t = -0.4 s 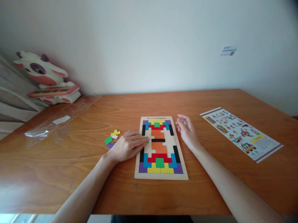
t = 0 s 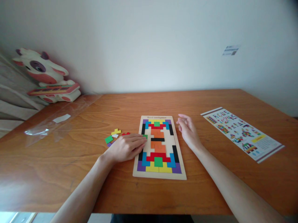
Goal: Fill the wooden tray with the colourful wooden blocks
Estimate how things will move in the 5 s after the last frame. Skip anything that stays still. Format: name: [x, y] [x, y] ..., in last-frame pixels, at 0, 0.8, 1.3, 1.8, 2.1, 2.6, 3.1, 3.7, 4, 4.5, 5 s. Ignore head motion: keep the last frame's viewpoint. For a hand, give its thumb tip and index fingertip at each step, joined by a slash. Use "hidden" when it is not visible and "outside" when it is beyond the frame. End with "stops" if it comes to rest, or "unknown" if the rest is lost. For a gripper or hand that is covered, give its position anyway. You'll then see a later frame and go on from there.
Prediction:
green square block: [135, 140] [135, 140] [135, 140] [133, 138] [133, 139] [133, 140] [133, 141] [143, 142] [153, 143] [169, 130] [172, 140]
left hand: [142, 146]/[149, 144] [132, 142]/[135, 134] [133, 141]/[136, 138] [131, 140]/[134, 139] [135, 141]/[143, 135] [137, 143]/[143, 139] [133, 144]/[137, 139] [132, 140]/[138, 137] [146, 153]/[156, 150] [143, 141]/[146, 139] [144, 142]/[147, 138]
right hand: [179, 118]/[179, 117] [178, 119]/[178, 117] [178, 119]/[178, 117] [179, 119]/[177, 118] [176, 121]/[174, 119] [166, 130]/[166, 126] [168, 129]/[167, 126] [168, 128]/[167, 125] [156, 142]/[152, 143] [170, 131]/[169, 130] [170, 139]/[168, 138]

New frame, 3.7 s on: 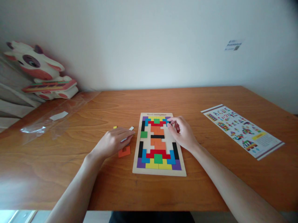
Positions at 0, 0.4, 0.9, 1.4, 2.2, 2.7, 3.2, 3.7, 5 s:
green square block: [143, 140] [152, 141] [169, 127] [171, 138] stops
left hand: [131, 137]/[137, 134] [145, 151]/[156, 148] [142, 138]/[146, 137] [143, 140]/[146, 135] [143, 141]/[148, 139] [143, 141]/[147, 140] [140, 137]/[144, 135] [121, 133]/[121, 129] [130, 143]/[127, 141]
right hand: [168, 125]/[167, 122] [155, 140]/[152, 140] [170, 128]/[169, 128] [170, 136]/[168, 135] [168, 140]/[174, 137] [168, 136]/[175, 136] [173, 127]/[174, 129] [175, 127]/[173, 126] [171, 125]/[173, 122]

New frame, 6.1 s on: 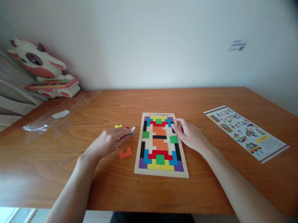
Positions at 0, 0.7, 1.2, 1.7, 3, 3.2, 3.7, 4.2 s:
yellow T-shaped block: [118, 126] [118, 126] [118, 127] hidden [149, 145] [147, 146] [144, 142] [152, 144]
left hand: [128, 136]/[132, 133] [130, 136]/[134, 136] [116, 128]/[119, 126] [116, 127]/[119, 124] [142, 142]/[149, 142] [143, 144]/[150, 145] [139, 147]/[149, 140] [148, 144]/[149, 143]
right hand: [173, 125]/[174, 123] [173, 125]/[174, 122] [173, 126]/[174, 123] [173, 125]/[175, 122] [175, 124]/[174, 120] [170, 132]/[168, 129] [170, 145]/[167, 139] [171, 141]/[167, 137]

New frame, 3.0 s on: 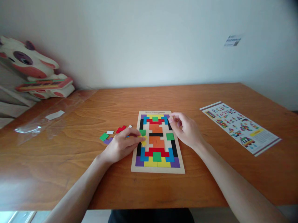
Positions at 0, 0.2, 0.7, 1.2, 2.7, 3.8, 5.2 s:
left hand: [138, 141]/[145, 140] [139, 142]/[145, 143] [135, 145]/[144, 138] [144, 142]/[145, 141] [115, 125]/[119, 123] [130, 139]/[132, 132] [142, 136]/[146, 132]
right hand: [170, 121]/[170, 118] [166, 129]/[163, 127] [166, 142]/[162, 137] [167, 138]/[163, 134] [167, 130]/[163, 129] [165, 130]/[163, 128] [166, 135]/[170, 133]

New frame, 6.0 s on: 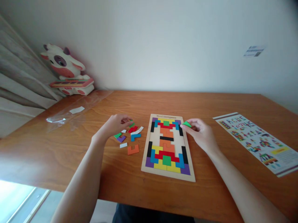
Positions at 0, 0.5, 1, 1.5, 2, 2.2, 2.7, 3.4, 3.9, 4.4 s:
orange U-shaped block: [133, 149] [133, 149] [134, 149] [136, 150] [138, 147] [138, 144] [149, 131] [153, 126] [154, 134] [153, 136]
left hand: [133, 123]/[132, 122] [135, 141]/[132, 137] [128, 152]/[135, 148] [129, 152]/[137, 149] [131, 150]/[141, 147] [132, 147]/[141, 146] [147, 132]/[151, 129] [151, 126]/[152, 123] [157, 137]/[156, 133] [156, 140]/[160, 137]

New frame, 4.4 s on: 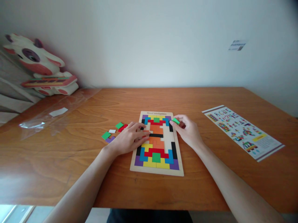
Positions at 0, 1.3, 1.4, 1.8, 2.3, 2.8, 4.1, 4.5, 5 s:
left hand: [146, 138]/[151, 135] [147, 141]/[149, 138] [147, 141]/[150, 139] [146, 139]/[151, 137] [147, 140]/[148, 140] [147, 139]/[151, 135] [146, 137]/[148, 133] [140, 140]/[153, 134] [137, 137]/[146, 133]
right hand: [171, 122]/[174, 119] [170, 124]/[172, 121] [170, 124]/[172, 121] [170, 124]/[172, 121] [170, 124]/[172, 121] [170, 124]/[171, 121] [168, 125]/[169, 122] [169, 125]/[170, 122] [169, 126]/[166, 122]

